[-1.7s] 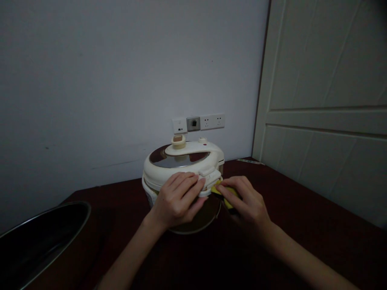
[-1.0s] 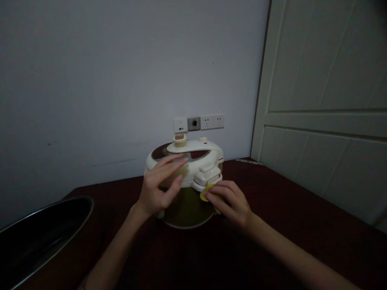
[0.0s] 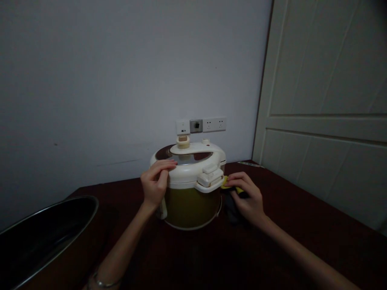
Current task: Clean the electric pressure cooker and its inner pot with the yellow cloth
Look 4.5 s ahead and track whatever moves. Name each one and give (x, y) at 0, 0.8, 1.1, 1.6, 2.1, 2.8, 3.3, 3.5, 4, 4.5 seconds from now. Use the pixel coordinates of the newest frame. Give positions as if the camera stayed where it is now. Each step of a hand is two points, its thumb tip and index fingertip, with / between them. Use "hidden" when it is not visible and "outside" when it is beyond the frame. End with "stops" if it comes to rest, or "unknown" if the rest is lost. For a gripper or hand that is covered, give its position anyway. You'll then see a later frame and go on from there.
yellow cloth with dark trim: (231, 189) (200, 155) (174, 152) (189, 157) (187, 153) (198, 151) (204, 148) (194, 148) (179, 167) (193, 228)
left hand: (167, 168)/(176, 168) (135, 165)/(142, 161) (134, 166)/(140, 162) (151, 158)/(151, 150) (151, 160)/(154, 155) (152, 160)/(154, 155) (152, 160)/(154, 155) (150, 160)/(154, 155) (139, 163)/(143, 159) (147, 165)/(152, 160)
right hand: (230, 186)/(226, 186) (173, 159)/(162, 160) (149, 155)/(143, 157) (191, 166)/(178, 161) (176, 163)/(166, 162) (203, 154)/(191, 153) (192, 159)/(180, 158) (178, 162)/(170, 163) (148, 182)/(150, 182) (176, 245)/(173, 250)

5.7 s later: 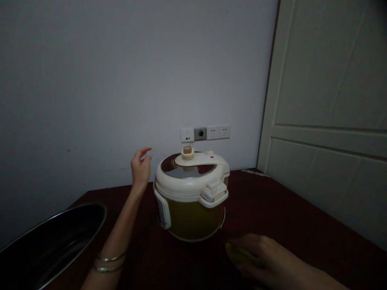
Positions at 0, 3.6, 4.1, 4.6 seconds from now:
yellow cloth with dark trim: (242, 255) (232, 247) stops
white and gold electric pressure cooker: (192, 201) (185, 195) stops
hinged pressure cooker lid: (192, 169) (192, 169) (192, 169) (180, 164)
right hand: (239, 258)/(230, 242) (212, 157)/(214, 163) (198, 141)/(203, 146) (169, 154)/(172, 149)

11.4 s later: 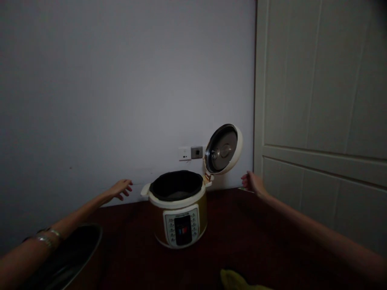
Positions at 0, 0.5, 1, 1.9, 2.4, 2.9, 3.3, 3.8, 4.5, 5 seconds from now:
yellow cloth with dark trim: (239, 281) (239, 281) (239, 281) (239, 281) (239, 281) (239, 281) (239, 281) (239, 281) (276, 285) (265, 234)
inner pot with dark interior: (70, 260) (70, 260) outside outside outside outside outside outside stops
left hand: (132, 180)/(132, 185) (55, 218)/(56, 218) outside outside outside outside outside outside (178, 231)/(178, 233) (171, 215)/(172, 217)
right hand: (246, 171)/(243, 178) (151, 277)/(147, 275) (91, 258)/(103, 250) (169, 266)/(169, 265) (237, 283)/(225, 263) (240, 278)/(227, 259) (242, 285)/(227, 263) (253, 270)/(248, 260) outside/(258, 275) (263, 239)/(253, 228)

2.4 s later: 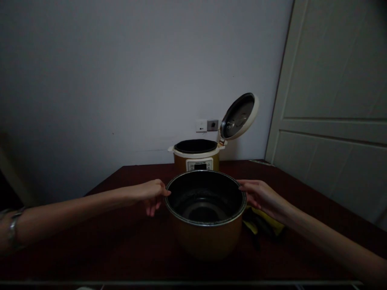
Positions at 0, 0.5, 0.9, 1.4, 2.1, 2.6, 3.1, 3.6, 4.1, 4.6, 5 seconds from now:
yellow cloth with dark trim: (264, 221) (264, 221) (264, 221) (264, 221) (267, 207) (258, 170) (233, 143) (205, 148) (198, 176) (203, 202) (193, 208)
inner pot with dark interior: (206, 212) (208, 213) (209, 214) (210, 215) (210, 211) (210, 211) (210, 211) (210, 211) (210, 211) (212, 214) (213, 216)
left hand: (174, 194)/(165, 203) (180, 197)/(169, 206) (182, 201)/(169, 210) (180, 203)/(166, 214) (198, 161)/(197, 167) (192, 156)/(193, 160) (230, 151)/(232, 143) (200, 144)/(204, 137) (193, 157)/(193, 161) (200, 170)/(194, 181) (202, 173)/(198, 182)
right hand: (237, 189)/(230, 184) (239, 192)/(231, 186) (240, 194)/(231, 188) (250, 194)/(247, 192) (260, 205)/(253, 201) (261, 171)/(254, 170) (235, 138)/(232, 141) (203, 162)/(202, 142) (212, 183)/(202, 179) (224, 232)/(204, 220) (209, 235)/(193, 231)

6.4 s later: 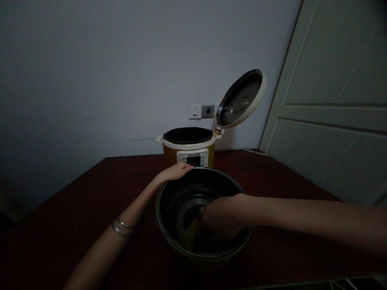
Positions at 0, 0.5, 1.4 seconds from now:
yellow cloth with dark trim: (195, 231) (180, 215) (179, 210)
right hand: (215, 239)/(209, 239) (193, 232)/(181, 234) (192, 222)/(187, 223)

